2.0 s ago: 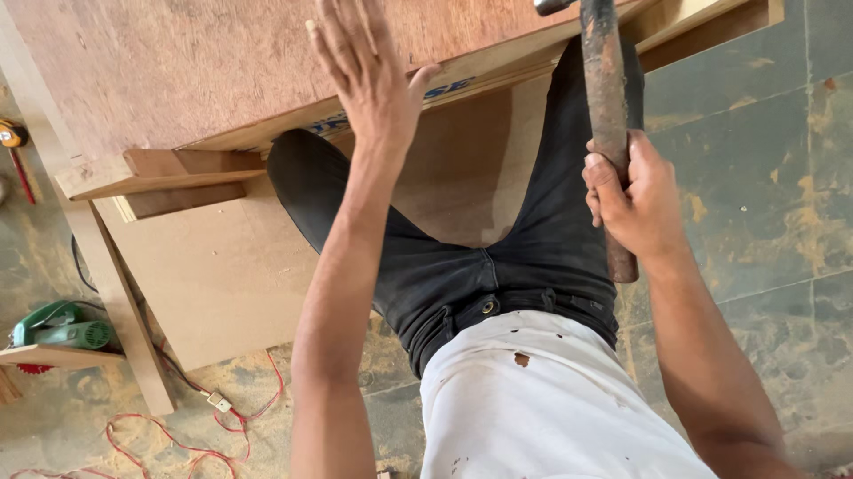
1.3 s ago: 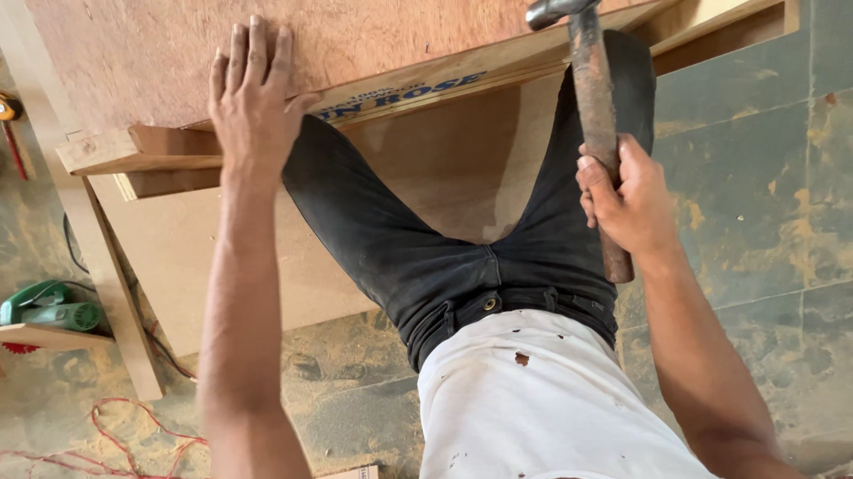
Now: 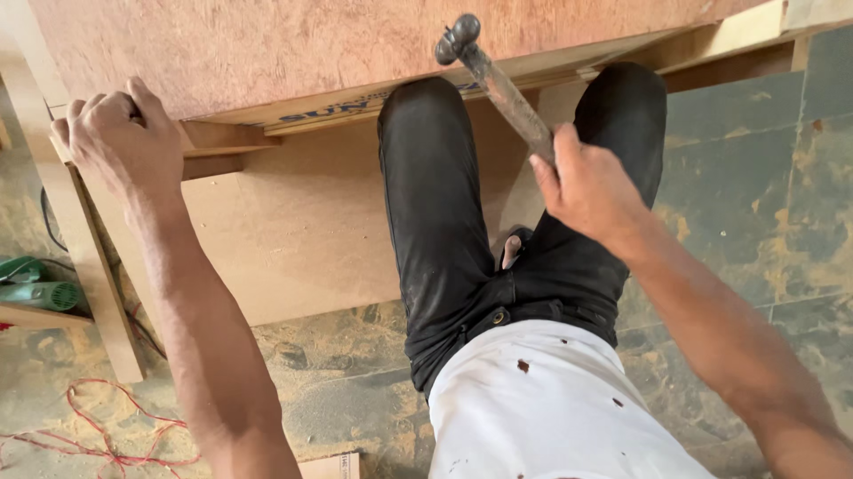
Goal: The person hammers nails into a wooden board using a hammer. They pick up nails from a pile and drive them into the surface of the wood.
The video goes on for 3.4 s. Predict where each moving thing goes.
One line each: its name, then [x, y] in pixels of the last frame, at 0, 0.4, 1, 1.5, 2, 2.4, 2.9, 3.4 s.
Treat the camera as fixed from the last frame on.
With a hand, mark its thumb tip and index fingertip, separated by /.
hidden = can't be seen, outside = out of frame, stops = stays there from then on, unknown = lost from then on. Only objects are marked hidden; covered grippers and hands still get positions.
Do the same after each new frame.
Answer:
ball-peen hammer with wooden handle: [522, 117] [519, 116] [516, 126] [541, 120] [520, 106] [527, 116] [508, 119] [510, 109]
left hand: [123, 100]/[146, 128] [135, 98]/[153, 127] [133, 96]/[150, 127] [130, 100]/[147, 129] [131, 98]/[148, 125] [124, 97]/[140, 121] [262, 82]/[251, 69] [403, 98]/[375, 46]
right hand: [532, 164]/[558, 147] [528, 166]/[546, 143] [527, 169]/[551, 152] [530, 158]/[550, 138] [525, 163]/[542, 144] [525, 163]/[546, 136] [510, 153]/[527, 133] [518, 148]/[543, 135]

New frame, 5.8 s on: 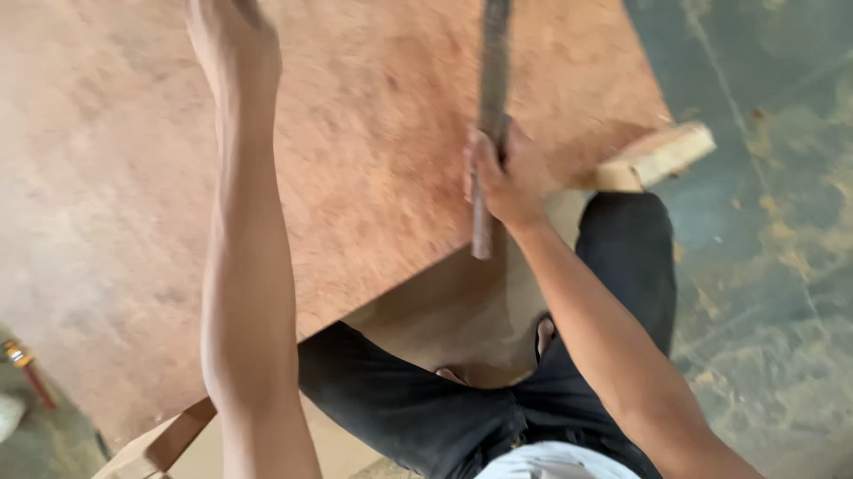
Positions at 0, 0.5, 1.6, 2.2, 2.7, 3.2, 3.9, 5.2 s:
ball-peen hammer with wooden handle: [490, 113] [543, 227] [667, 263] [622, 250] [639, 249] [672, 251] [658, 264] [602, 262]
left hand: outside [474, 262]/[475, 252] [539, 213]/[541, 207] [536, 215]/[540, 207] [540, 212]/[540, 209] [525, 264]/[521, 247] [523, 281]/[520, 273] [523, 304]/[512, 295]
right hand: [477, 128]/[474, 134] [521, 226]/[526, 226] [686, 327]/[705, 299] [639, 304]/[662, 295] [653, 299]/[672, 282] [667, 318]/[684, 299] [644, 310]/[661, 292] [608, 308]/[631, 294]

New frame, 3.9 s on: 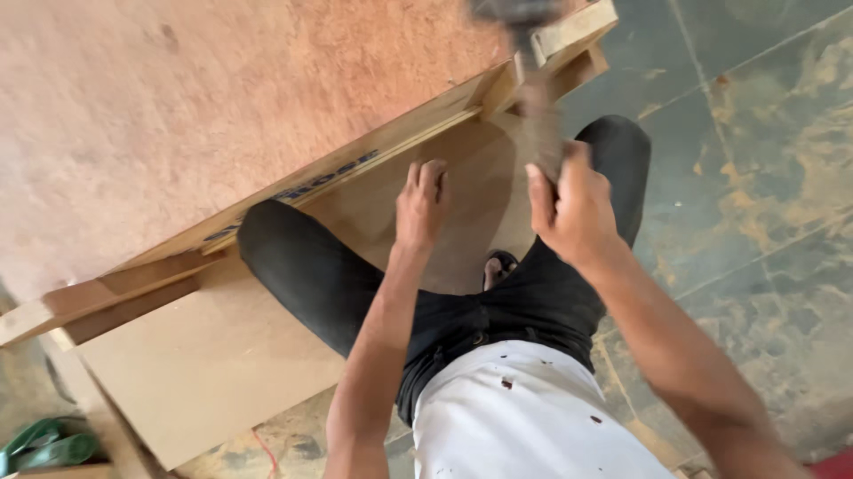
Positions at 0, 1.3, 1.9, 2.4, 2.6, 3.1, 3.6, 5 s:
ball-peen hammer with wooden handle: [541, 113] [505, 135] [544, 130] [555, 185] [582, 214] [582, 201] [581, 196] [572, 198]
left hand: [444, 176]/[441, 168] [454, 215]/[446, 209] [445, 214]/[437, 211] [465, 134]/[447, 99] [507, 76]/[493, 12] [495, 59]/[496, 8] [504, 63]/[500, 12] [431, 112]/[443, 53]
right hand: [530, 164]/[547, 147] [511, 184]/[533, 170] [528, 173]/[546, 154] [550, 213]/[565, 199] [569, 238]/[573, 239] [567, 218]/[568, 224] [565, 210]/[566, 219] [556, 209]/[559, 215]

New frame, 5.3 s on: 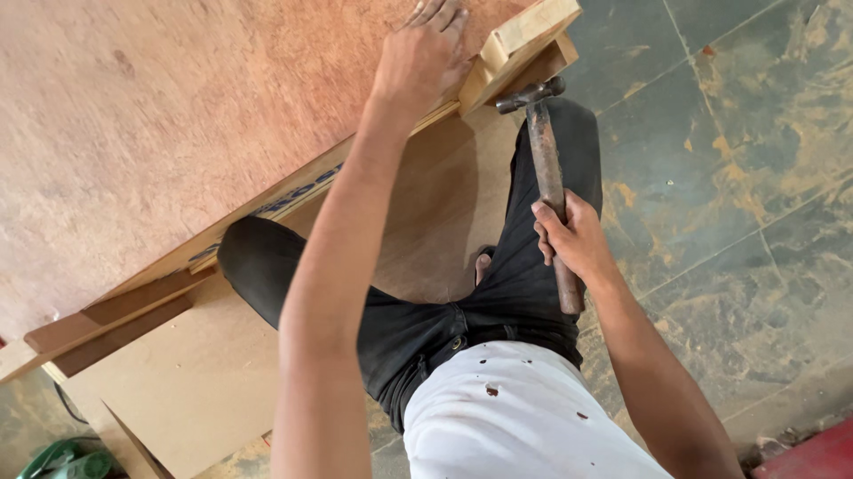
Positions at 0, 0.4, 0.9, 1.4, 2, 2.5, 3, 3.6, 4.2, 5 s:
ball-peen hammer with wooden handle: [550, 197] [548, 197] [547, 194] [541, 195] [342, 31] outside outside [435, 121] [473, 192] [463, 188]
left hand: [465, 63]/[461, 8] [472, 60]/outside [461, 65]/outside [461, 40]/outside [309, 108]/[185, 57] outside outside [334, 134]/[330, 127] stops
right hand: [535, 205]/[537, 211] [533, 204]/[536, 211] [532, 203]/[535, 211] [526, 204]/[530, 212] [334, 30]/[339, 50] outside outside [432, 165]/[436, 151] [473, 219]/[476, 216] [462, 216]/[467, 210]

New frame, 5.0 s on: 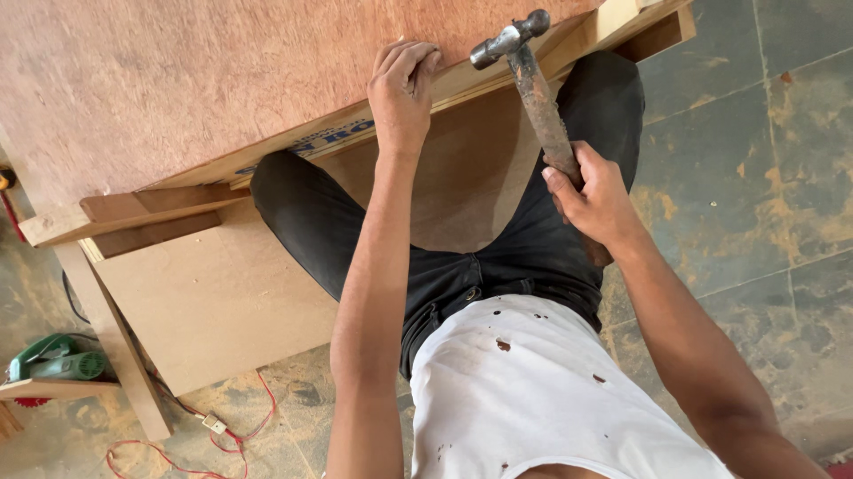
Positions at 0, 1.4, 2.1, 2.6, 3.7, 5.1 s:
ball-peen hammer with wooden handle: [554, 144] [540, 89] [535, 77] [579, 84] [525, 92] [502, 115]
left hand: [434, 54]/[431, 48] [436, 60]/[434, 53] [438, 60]/[437, 54] [427, 67]/[426, 60] [450, 154]/[439, 163] [448, 154]/[441, 166]
right hand: [546, 172]/[550, 168] [550, 142]/[568, 117] [548, 142]/[567, 120] [565, 158]/[582, 137] [537, 146]/[562, 134] [519, 165]/[537, 142]

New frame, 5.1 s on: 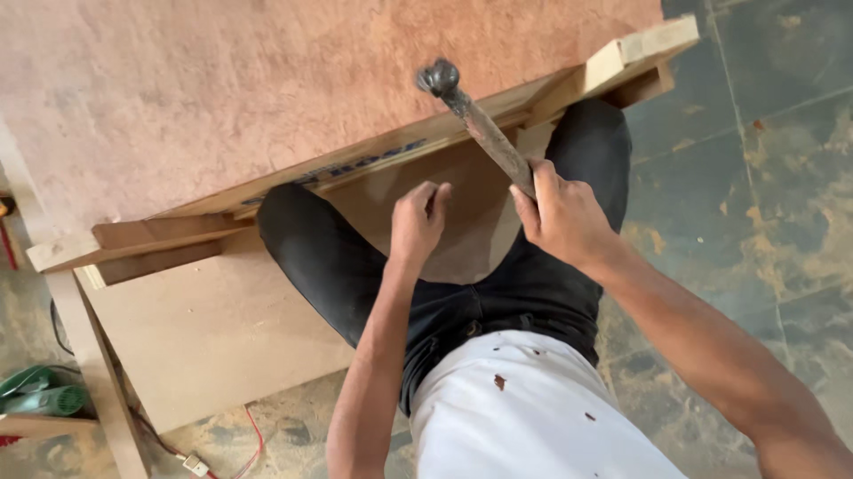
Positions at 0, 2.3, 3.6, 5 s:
ball-peen hammer with wooden handle: [498, 149] [454, 4] [407, 171] [350, 153]
right hand: [515, 195]/[532, 174] outside [409, 203]/[410, 193] [357, 200]/[364, 167]

